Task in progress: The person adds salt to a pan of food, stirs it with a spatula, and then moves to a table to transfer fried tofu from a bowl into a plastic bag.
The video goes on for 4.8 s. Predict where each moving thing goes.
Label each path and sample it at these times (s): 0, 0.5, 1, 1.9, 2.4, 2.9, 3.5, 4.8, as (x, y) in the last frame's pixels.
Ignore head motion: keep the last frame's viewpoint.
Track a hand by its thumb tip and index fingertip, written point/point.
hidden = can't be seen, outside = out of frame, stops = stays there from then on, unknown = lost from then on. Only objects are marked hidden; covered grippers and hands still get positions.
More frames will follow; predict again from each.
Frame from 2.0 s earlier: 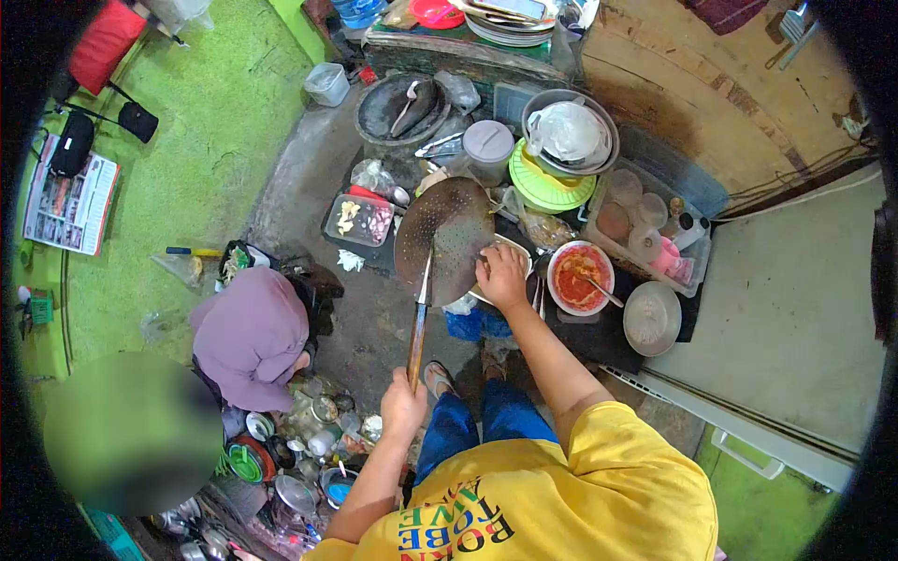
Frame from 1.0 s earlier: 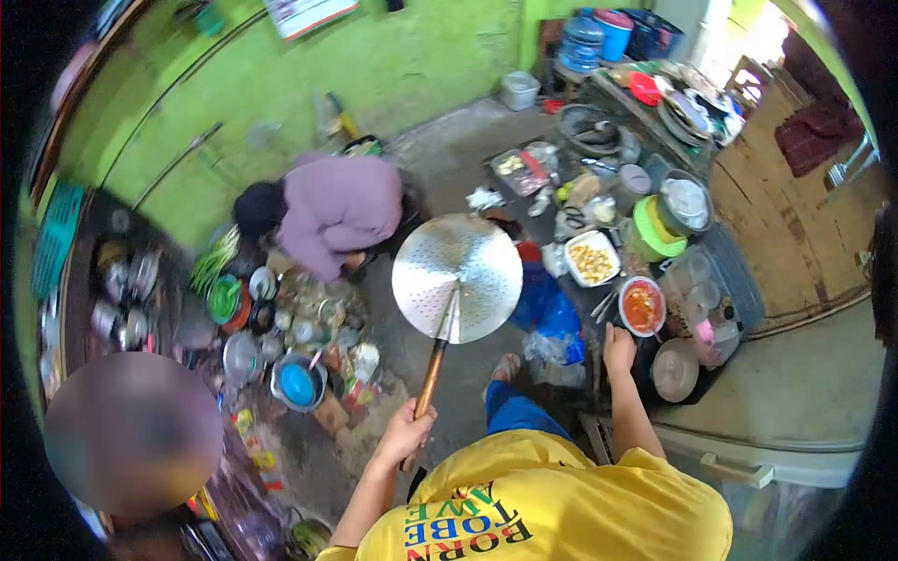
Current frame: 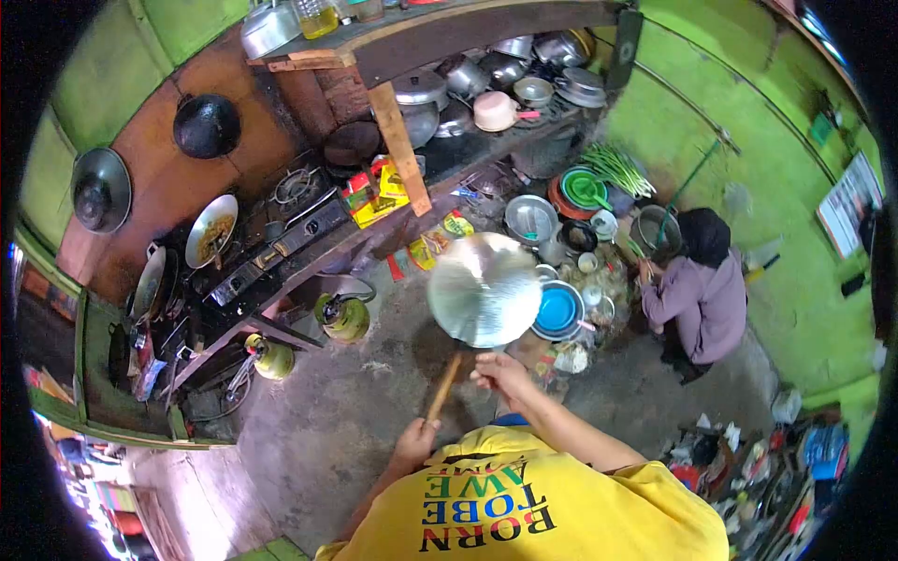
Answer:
metal skimmer with wooden handle: (483, 295) (343, 170) (347, 141) hidden hidden hidden hidden hidden
small clear plastic bag: (707, 512) (707, 512) (707, 512) (707, 512) (707, 512) (707, 512) (699, 509) (783, 462)
left hand: (433, 422)/(431, 431) (343, 252)/(348, 265) (352, 169)/(355, 176) (423, 264)/(425, 260) (570, 323)/(565, 320) (694, 411)/(690, 404) (696, 508)/(692, 498) (786, 452)/(788, 453)
right hand: (478, 365)/(476, 366) (567, 324)/(570, 325) (537, 455)/(542, 455) (492, 524)/(490, 526) (485, 505)/(482, 505) (567, 543)/(559, 545) (687, 542)/(677, 544) (756, 503)/(757, 499)

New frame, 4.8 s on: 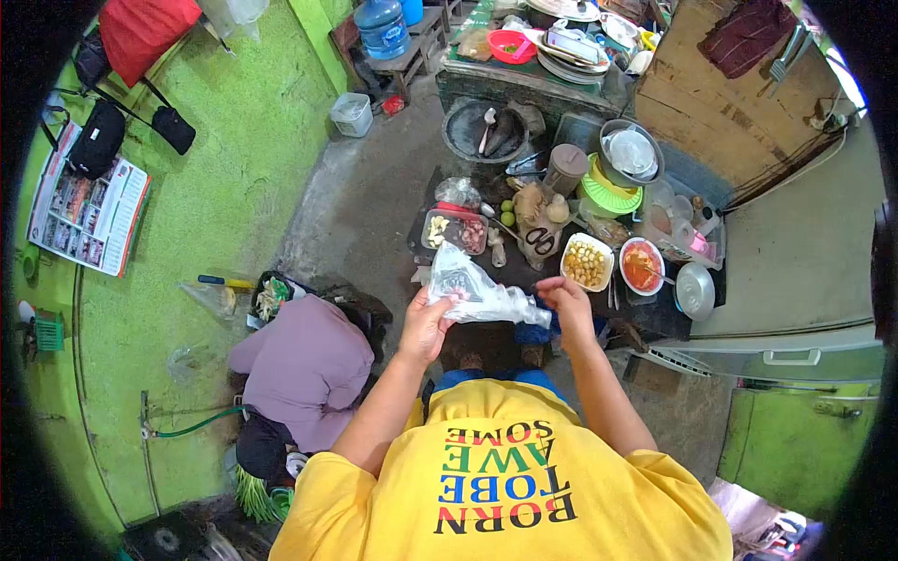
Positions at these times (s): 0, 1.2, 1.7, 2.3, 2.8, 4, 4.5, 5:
small clear plastic bag: (474, 292) (484, 326) (475, 358) (466, 326) (491, 199) stops
clear plastic bag with handles: (631, 151) (631, 151) (631, 151) (631, 151) (631, 151) (611, 159) (498, 221) (467, 292)
left hand: (454, 298)/(454, 284) (479, 336)/(482, 335) (475, 355)/(478, 351) (464, 327)/(474, 331) (485, 207)/(480, 199) (597, 174)/(580, 171) (474, 206)/(477, 204) (421, 313)/(424, 302)
right hand: (550, 290)/(543, 286) (498, 313)/(505, 310) (481, 341)/(479, 340) (470, 354)/(466, 336) (579, 279)/(577, 285) (673, 141)/(670, 135) (575, 221)/(551, 201) (498, 234)/(490, 237)

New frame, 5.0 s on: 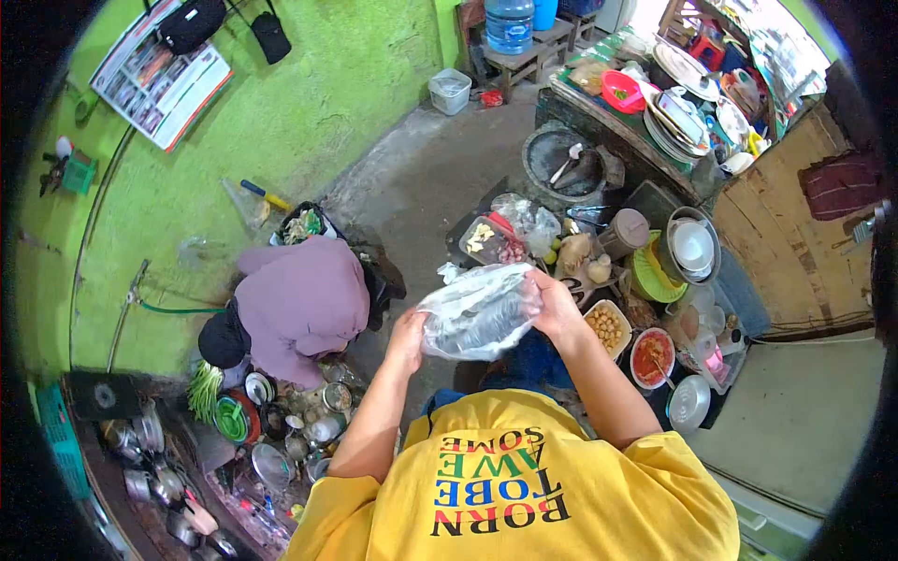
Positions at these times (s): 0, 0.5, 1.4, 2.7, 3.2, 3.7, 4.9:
white square bowl of fried tofu: (606, 330) (606, 330) (606, 330) (581, 382) (581, 339) (570, 341) (617, 334)
clear plastic bag with handles: (478, 311) (413, 411) (423, 441) (565, 341) (563, 342) (559, 341) (587, 365)
left hand: (427, 312)/(434, 302) (406, 411)/(425, 400) (399, 433)/(407, 426) (540, 334)/(550, 331) (547, 383)/(546, 366) (536, 345)/(530, 343) (573, 342)/(608, 339)
right hand: (531, 272)/(522, 272) (449, 416)/(427, 399) (448, 443)/(447, 432) (609, 375)/(607, 370) (601, 356)/(602, 357) (608, 343)/(607, 336) (604, 398)/(595, 398)

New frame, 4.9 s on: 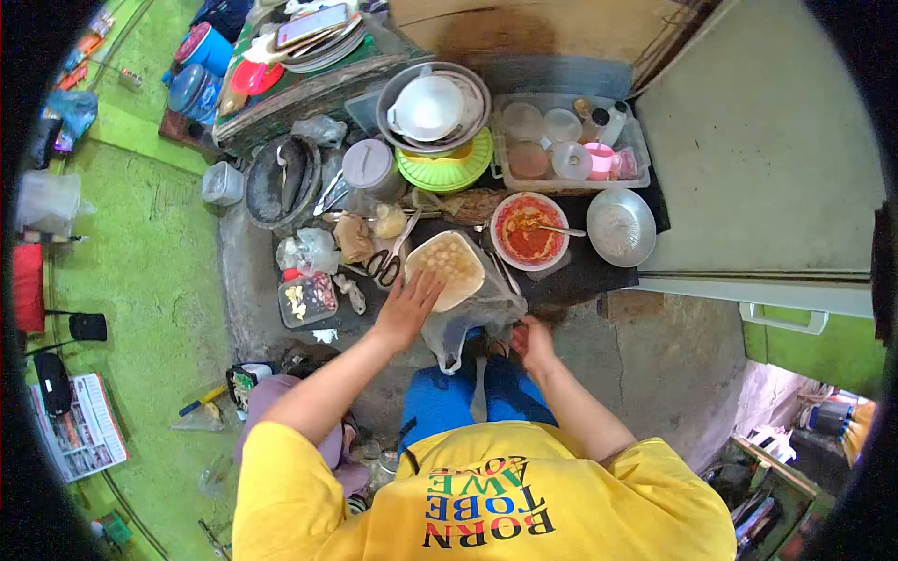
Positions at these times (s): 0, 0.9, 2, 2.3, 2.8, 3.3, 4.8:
clear plastic bag with handles: (469, 306) (474, 309) (466, 293) (463, 286) (452, 280) stops
left hand: (419, 316)/(444, 282) (465, 309)/(490, 289) (473, 302)/(475, 294) (477, 281)/(472, 275) (476, 271)/(483, 268) (479, 266)/(471, 266) (478, 265)/(478, 257)
right hand: (520, 313)/(518, 315) (511, 315)/(509, 315) (483, 320)/(491, 317) (504, 294)/(496, 296) (482, 274)/(480, 271) (479, 275)/(485, 271) (483, 265)/(485, 264)

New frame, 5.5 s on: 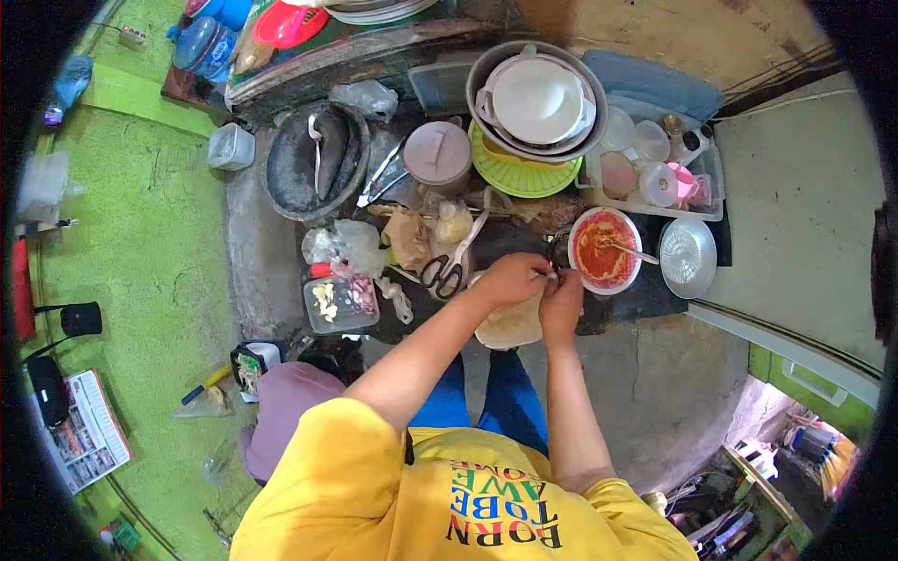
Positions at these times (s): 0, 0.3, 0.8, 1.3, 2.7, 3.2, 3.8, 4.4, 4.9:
black-handled scissors: (448, 268) (447, 268) (447, 268) (497, 258) stops
small bag of pale yellow food: (452, 222) (454, 220) (561, 223) stops
brown paper packet: (407, 237) (401, 236) (400, 268) (403, 269) (399, 261) stops
large filled translucent plastic bag: (443, 252) (443, 252) (443, 252) (437, 251) (395, 326) (317, 279) (267, 285) (448, 377) (464, 398)
metal tongs: (382, 175) (382, 175) (382, 175) (382, 175) (403, 289) (381, 220) stops
glass refrigerator door with white handle: (807, 359) (807, 359) (807, 359) (807, 359) (807, 359) (807, 359) (811, 353) (822, 381) (795, 404)
left hand: (538, 280)/(540, 269) (434, 269)/(433, 252) (425, 282)/(425, 276) (425, 280)/(427, 275) (362, 346)/(382, 339) (288, 308)/(310, 293) (232, 344)/(258, 303) (476, 464)/(491, 424) (484, 480)/(489, 444)
right hand: (557, 277)/(567, 270) (454, 232)/(472, 215) (469, 244)/(491, 230) (446, 238)/(457, 229) (407, 262)/(407, 250) (553, 342)/(556, 343) (823, 388)/(817, 371) (806, 409)/(802, 400) (664, 417)/(661, 423)

